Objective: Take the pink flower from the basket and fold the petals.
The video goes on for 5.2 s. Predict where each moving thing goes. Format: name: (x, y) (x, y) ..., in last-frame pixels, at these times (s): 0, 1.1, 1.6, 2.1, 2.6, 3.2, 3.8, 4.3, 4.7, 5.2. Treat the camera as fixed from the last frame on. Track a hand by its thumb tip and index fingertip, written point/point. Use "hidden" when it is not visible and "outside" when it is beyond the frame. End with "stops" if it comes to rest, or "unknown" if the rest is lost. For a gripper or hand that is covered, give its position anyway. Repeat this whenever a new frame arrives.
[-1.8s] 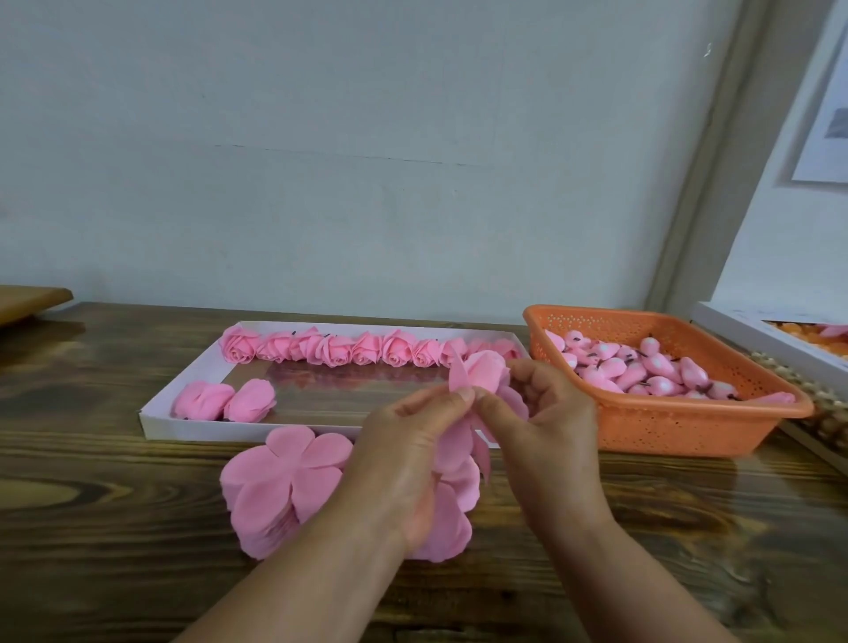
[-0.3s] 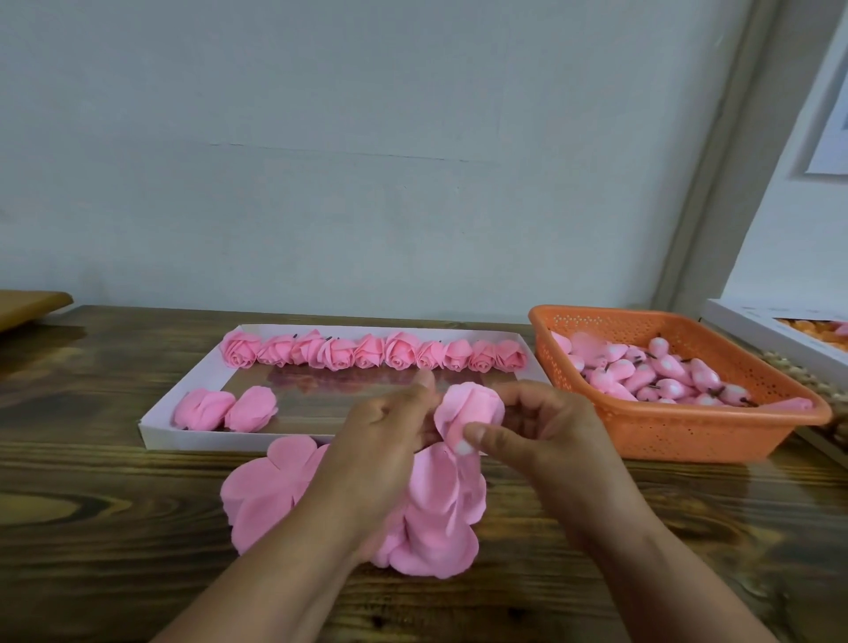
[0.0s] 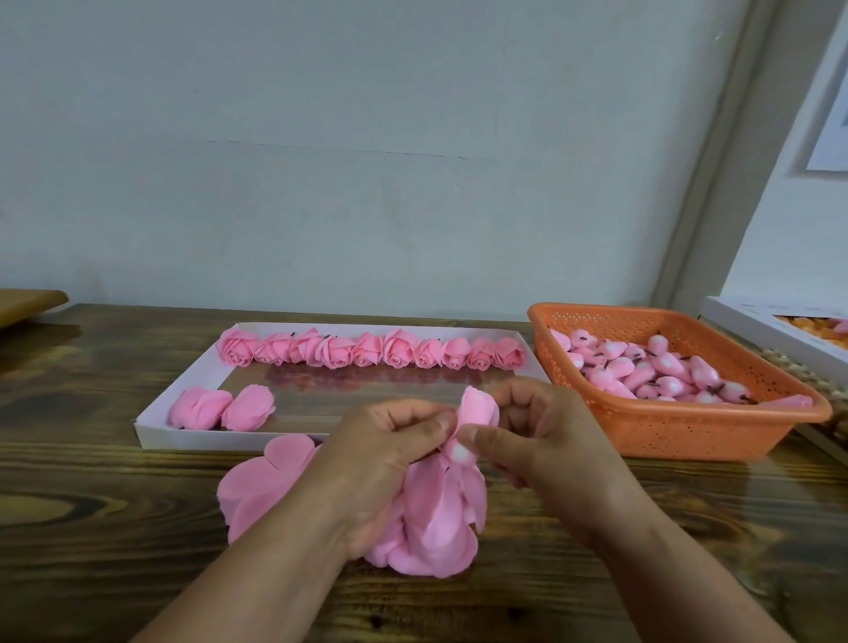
pink foam rose bud on a short stem: (470, 427) (473, 425) (460, 428) (453, 424) (449, 433) (451, 439) (451, 442) (463, 436) (457, 445) (452, 463)
left hand: (460, 430)/(477, 433) (436, 425)/(447, 447) (437, 433)/(449, 430) (433, 379)/(456, 405) (451, 411)/(471, 389) (460, 412)/(482, 404) (449, 423)/(457, 420) (459, 503)/(470, 455) (468, 502)/(478, 461) (444, 439)/(432, 427)
right hand: (454, 435)/(460, 425) (491, 403)/(486, 418) (473, 407)/(466, 432) (463, 406)/(460, 430) (456, 407)/(456, 428) (439, 423)/(449, 399) (455, 421)/(457, 418) (469, 407)/(476, 411) (465, 412)/(465, 423) (447, 429)/(458, 442)

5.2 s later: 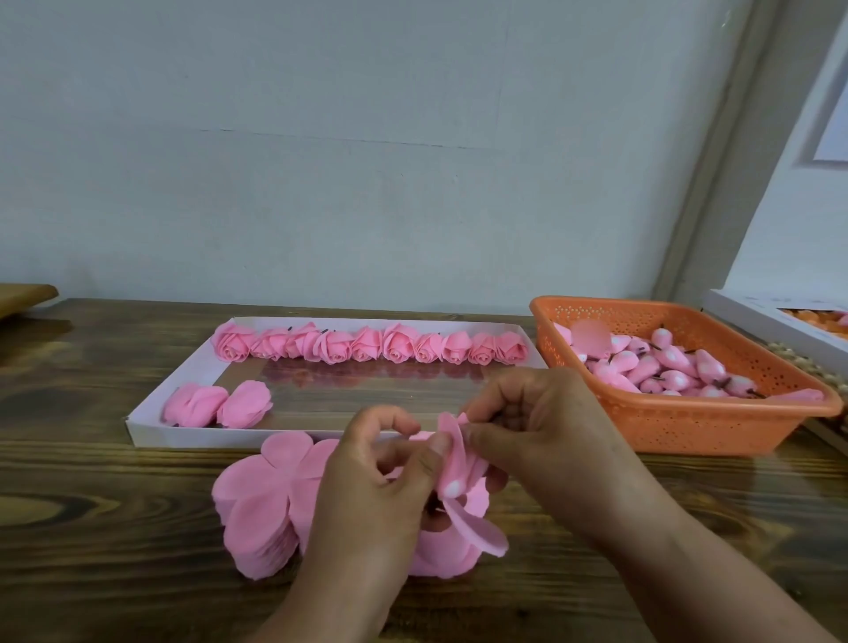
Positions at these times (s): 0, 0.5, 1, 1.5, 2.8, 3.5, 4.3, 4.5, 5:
pink foam rose bud on a short stem: (457, 460) (463, 469) (462, 463) (465, 469) (484, 490) (482, 485) (477, 480) (473, 477) (475, 474)
left hand: (450, 435)/(436, 423) (457, 458)/(486, 441) (463, 449)/(485, 444) (466, 461)/(487, 460) (489, 490)/(519, 495) (504, 517)/(505, 488) (490, 489)/(476, 475) (491, 491)/(478, 463) (483, 477)/(466, 469)
right hand: (452, 425)/(464, 438) (453, 446)/(462, 452) (456, 435)/(456, 424) (459, 440)/(454, 435) (480, 455)/(470, 452) (495, 486)/(476, 468) (466, 434)/(485, 441) (463, 434)/(459, 432) (477, 432)/(465, 442)

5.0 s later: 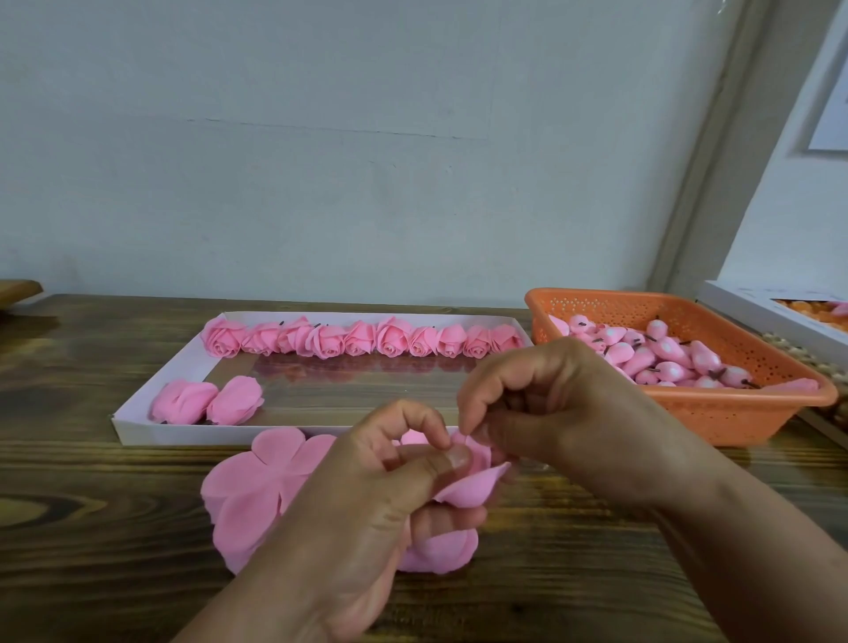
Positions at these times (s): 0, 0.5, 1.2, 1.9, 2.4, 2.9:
pink foam rose bud on a short stem: (470, 468) (464, 460) (473, 454) (476, 452) (478, 450) (469, 443)
left hand: (478, 472)/(461, 463) (475, 517)/(491, 445) (472, 454)/(449, 433) (474, 443)/(477, 426) (487, 471)/(492, 416) (457, 473)/(505, 472)
right hand: (473, 426)/(460, 436) (477, 412)/(464, 426) (478, 421)/(461, 434) (452, 413)/(469, 415) (465, 398)/(462, 408) (513, 387)/(508, 383)

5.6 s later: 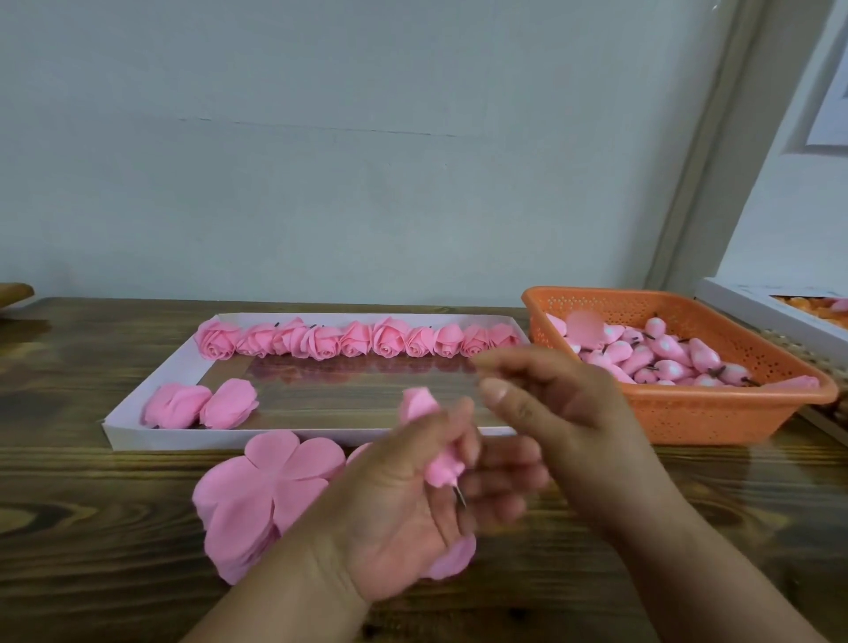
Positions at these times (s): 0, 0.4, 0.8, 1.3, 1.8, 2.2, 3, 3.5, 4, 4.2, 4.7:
pink foam rose bud on a short stem: (432, 437) (404, 422) (407, 427) (426, 410) (442, 424) (440, 425) (512, 370) (517, 397) (514, 404) (513, 403) (510, 394)
pink five-petal foam sheet: hidden hidden hidden (435, 518) (435, 518) (435, 518) (435, 518) (435, 518) (408, 505) (407, 507) (399, 482)
right hand: (475, 389)/(472, 380) (418, 461)/(423, 419) (416, 487)/(414, 463) (430, 438)/(414, 372) (436, 442)/(401, 399) (436, 429)/(438, 412) (518, 349)/(514, 350) (518, 378)/(517, 380) (517, 384)/(513, 386) (516, 384)/(513, 386) (515, 376)/(512, 376)

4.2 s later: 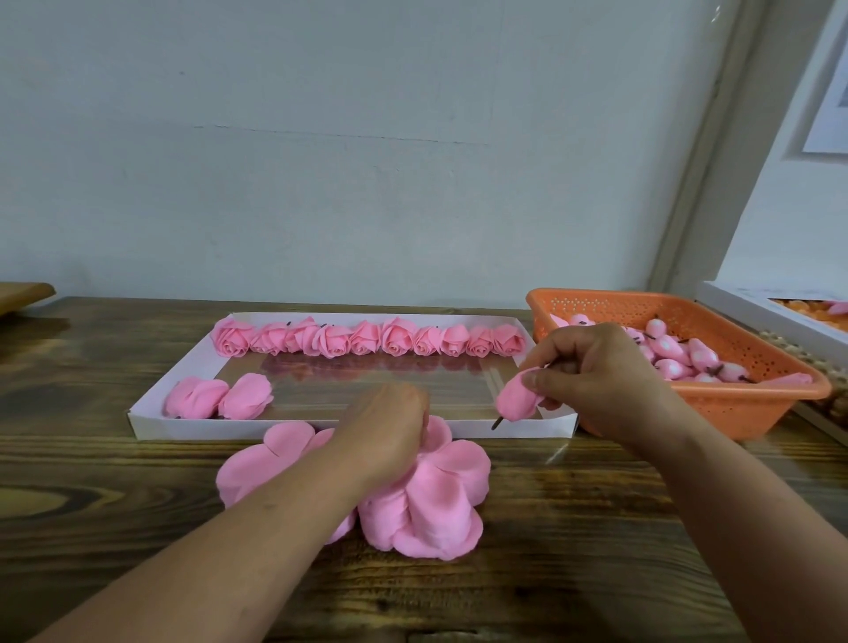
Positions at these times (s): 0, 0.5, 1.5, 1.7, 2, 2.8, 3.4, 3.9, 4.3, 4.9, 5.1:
pink foam rose bud on a short stem: (518, 395) (516, 386) (495, 348) (487, 353) (481, 359) (469, 373) (460, 395) (458, 396) (462, 398) (469, 405) (466, 405)
pink five-petal foam sheet: (425, 476) (423, 444) (444, 365) (449, 360) (448, 367) (448, 374) (429, 393) (428, 392) (431, 400) (436, 413) (431, 414)
left hand: (401, 427)/(410, 431) (422, 402)/(426, 384) (424, 355)/(439, 361) (445, 356)/(450, 355) (439, 375)/(436, 372) (451, 381)/(466, 380) (441, 389)/(446, 390) (435, 384)/(465, 392) (432, 378)/(464, 390) (464, 413)/(472, 420) (459, 407)/(464, 406)
right hand: (521, 377)/(518, 379) (521, 370)/(518, 369) (508, 329)/(504, 330) (501, 330)/(496, 335) (492, 336)/(487, 342) (481, 365)/(471, 375) (476, 384)/(462, 393) (464, 382)/(455, 393) (468, 381)/(451, 389) (462, 389)/(452, 378) (459, 382)/(458, 392)

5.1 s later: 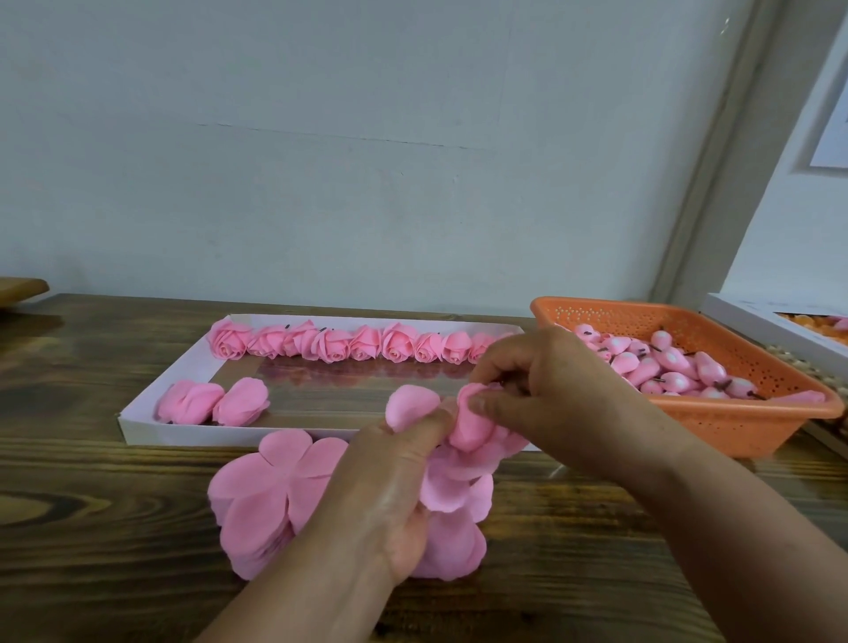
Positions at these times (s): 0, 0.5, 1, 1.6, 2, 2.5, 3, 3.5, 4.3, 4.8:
pink foam rose bud on a short stem: (472, 418) (473, 431) (482, 430) (490, 437) (492, 437) (493, 425) (484, 437) (478, 437) (488, 400) (488, 407)
pink five-petal foam sheet: (457, 448) (468, 451) (484, 458) (487, 470) (490, 472) (485, 459) (480, 462) (476, 461) (484, 425) (488, 425)
left hand: (464, 420)/(469, 418) (447, 399)/(487, 422) (471, 382)/(525, 420) (481, 439)/(498, 447) (496, 451)/(505, 452) (464, 394)/(505, 435) (458, 426)/(486, 438) (449, 410)/(492, 432) (454, 428)/(460, 414) (456, 428)/(473, 402)
right hand: (465, 394)/(464, 405) (475, 412)/(472, 421) (473, 406)/(464, 411) (464, 408)/(482, 419) (480, 409)/(482, 412) (485, 400)/(486, 406) (471, 416)/(470, 424) (469, 409)/(466, 426) (487, 373)/(484, 385) (484, 376)/(483, 385)

